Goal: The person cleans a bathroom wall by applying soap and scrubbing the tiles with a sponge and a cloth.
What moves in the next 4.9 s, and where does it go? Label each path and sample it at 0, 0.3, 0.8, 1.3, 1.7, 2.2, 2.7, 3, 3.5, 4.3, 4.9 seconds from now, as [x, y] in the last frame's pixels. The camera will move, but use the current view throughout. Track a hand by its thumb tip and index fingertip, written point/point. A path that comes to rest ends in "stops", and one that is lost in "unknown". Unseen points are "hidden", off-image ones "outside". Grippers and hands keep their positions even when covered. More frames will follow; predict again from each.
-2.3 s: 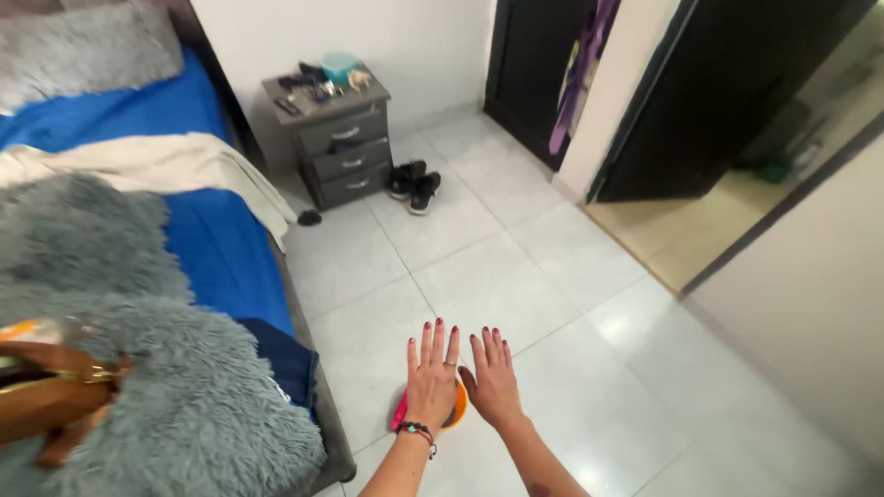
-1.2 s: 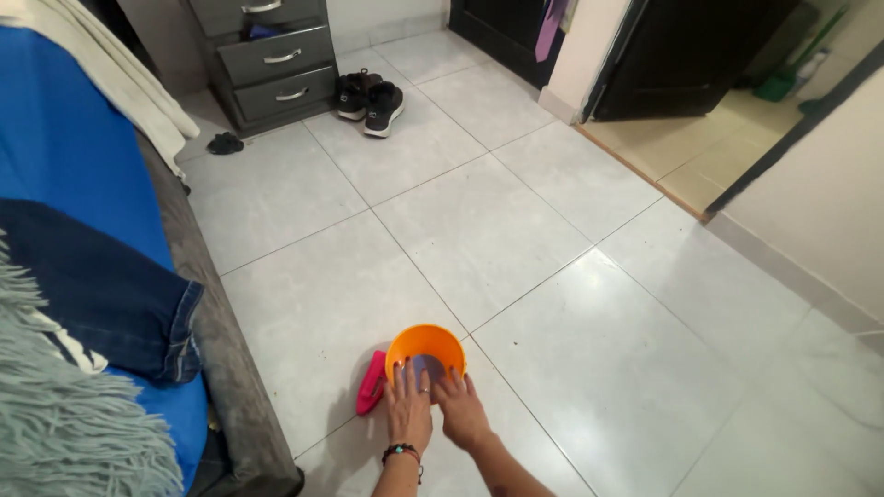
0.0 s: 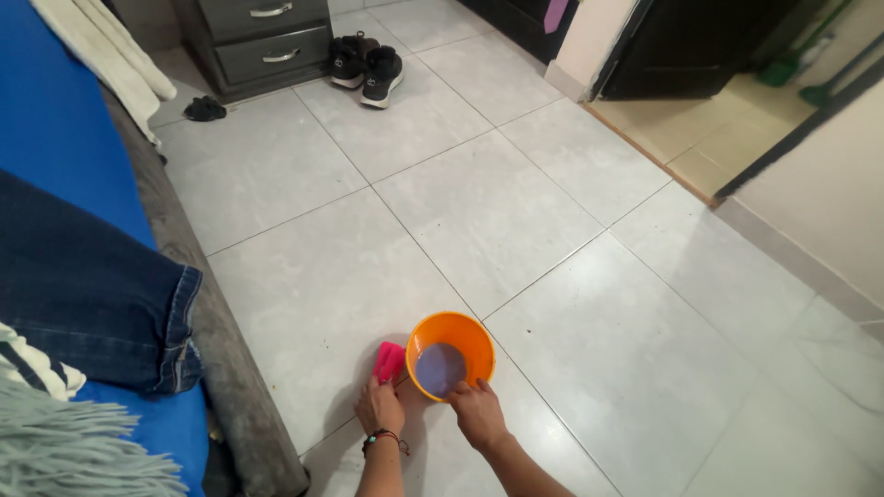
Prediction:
orange plastic bucket: [450, 356] [466, 390] hidden hidden hidden hidden outside outside outside outside outside
pink scrub brush: [388, 364] [367, 370] hidden hidden hidden outside outside outside outside outside outside
left hand: [391, 385]/[389, 387] [386, 383]/[387, 364] [432, 339]/[440, 308] [664, 262]/[676, 242] [724, 139]/[722, 147] [774, 39]/[770, 43] [873, 56]/[862, 62] outside outside outside outside
right hand: [466, 406]/[452, 405] [466, 406]/[450, 403] [498, 386]/[484, 385] [646, 317]/[631, 313] [711, 188]/[687, 174] [768, 76]/[766, 68] [875, 66]/[873, 63] outside outside outside outside

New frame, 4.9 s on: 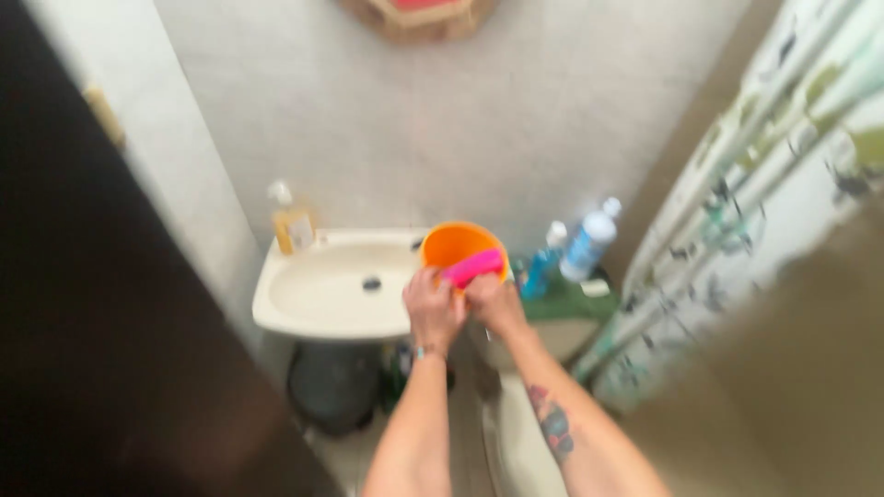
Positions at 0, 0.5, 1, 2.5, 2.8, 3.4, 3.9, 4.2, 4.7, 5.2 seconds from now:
orange plastic bucket: [463, 258] [390, 256] [378, 266] [348, 273] stops
pink scrub brush: [471, 268] [400, 247] [391, 249] [412, 266] stops
black door with brass knob: [104, 318] [104, 318] [104, 318] [104, 318] [104, 318] outside outside outside hidden hidden
left hand: [459, 295]/[451, 284] [396, 266]/[390, 263] [390, 273]/[382, 265] [371, 309]/[347, 287] [332, 364]/[303, 343] [285, 454]/[231, 429] outside/[260, 451] outside outside unknown
right hand: [469, 299]/[467, 298] [407, 270]/[407, 269] [402, 270]/[399, 270] [378, 305]/[366, 281] [344, 358]/[326, 333] outside/[177, 468] outside/[241, 495] outside outside outside

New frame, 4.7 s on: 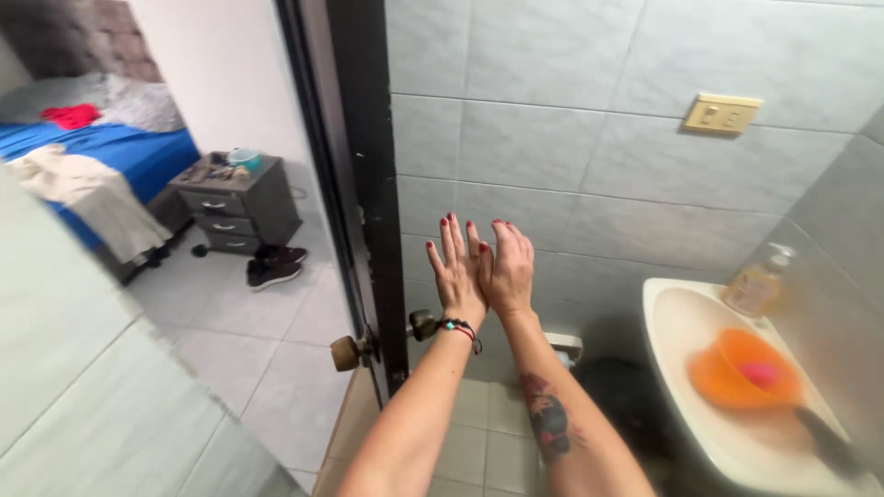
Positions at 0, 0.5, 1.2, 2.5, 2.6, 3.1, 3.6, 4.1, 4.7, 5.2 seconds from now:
black door with brass knob: [352, 193] [266, 158] [213, 106] [190, 91] [193, 85] [192, 119] [174, 122] [178, 134] [182, 122] [182, 122]
left hand: [482, 262]/[467, 222] [443, 206]/[433, 165] [434, 135]/[431, 96] [204, 192]/[168, 156] [185, 218]/[140, 179] [175, 291]/[129, 221] [165, 300]/[110, 227] [167, 300]/[117, 228] [200, 344]/[173, 327] [222, 355]/[172, 323]
right hand: [486, 245]/[495, 223] [449, 199]/[459, 176] [442, 129]/[446, 107] [214, 186]/[199, 163] [204, 213]/[186, 189] [208, 347]/[208, 318] [184, 338]/[201, 322] [188, 353]/[195, 324] [225, 345]/[188, 336] [224, 327]/[180, 324]

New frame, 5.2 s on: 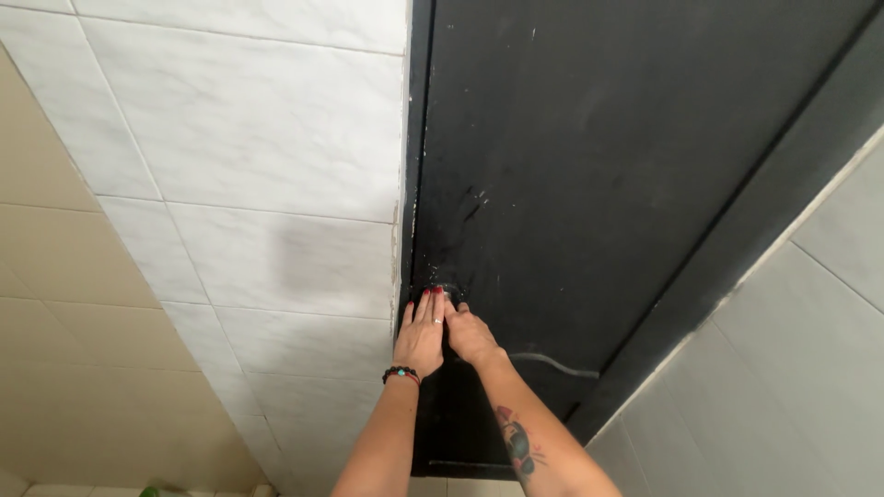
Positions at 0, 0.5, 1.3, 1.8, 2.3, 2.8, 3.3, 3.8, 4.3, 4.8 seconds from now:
left hand: [431, 341]/[437, 290] [451, 334]/[465, 292] [698, 328]/[745, 298] [875, 430]/outside outside unknown
right hand: [456, 327]/[444, 293] [469, 325]/[471, 293] [721, 331]/[754, 304] outside outside unknown

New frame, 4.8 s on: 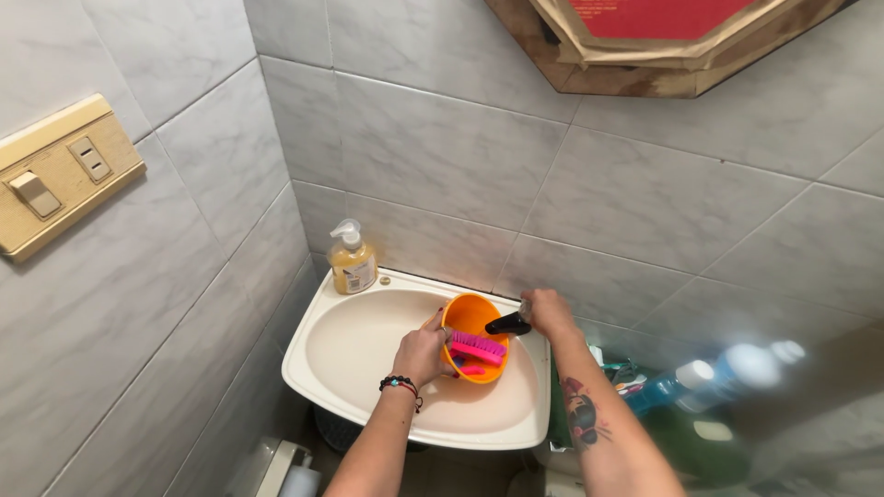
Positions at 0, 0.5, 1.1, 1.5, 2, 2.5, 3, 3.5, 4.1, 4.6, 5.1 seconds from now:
orange plastic bucket: [474, 338] [471, 336] [468, 338] [461, 335] stops
left hand: [453, 375]/[450, 340] [454, 377]/[450, 339] [450, 377]/[447, 341] [449, 374]/[434, 350] stops

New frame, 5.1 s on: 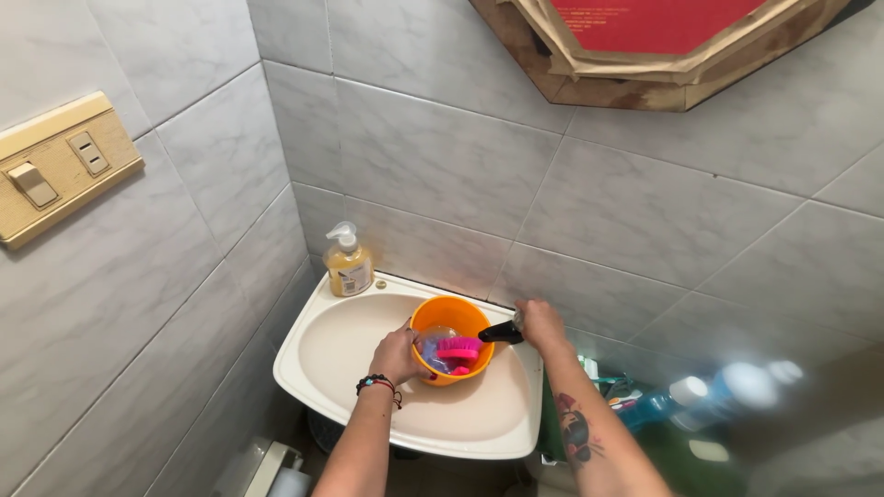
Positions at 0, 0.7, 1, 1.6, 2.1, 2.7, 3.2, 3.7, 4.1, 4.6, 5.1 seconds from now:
right hand: [530, 326]/[515, 305] [529, 327]/[515, 304] [531, 327]/[516, 305] [532, 327]/[518, 303] [531, 327]/[516, 303] [531, 328]/[516, 303] [532, 327]/[518, 303] [532, 329]/[518, 307] [531, 329]/[517, 306] [516, 319]/[535, 316] [457, 358]/[463, 345]

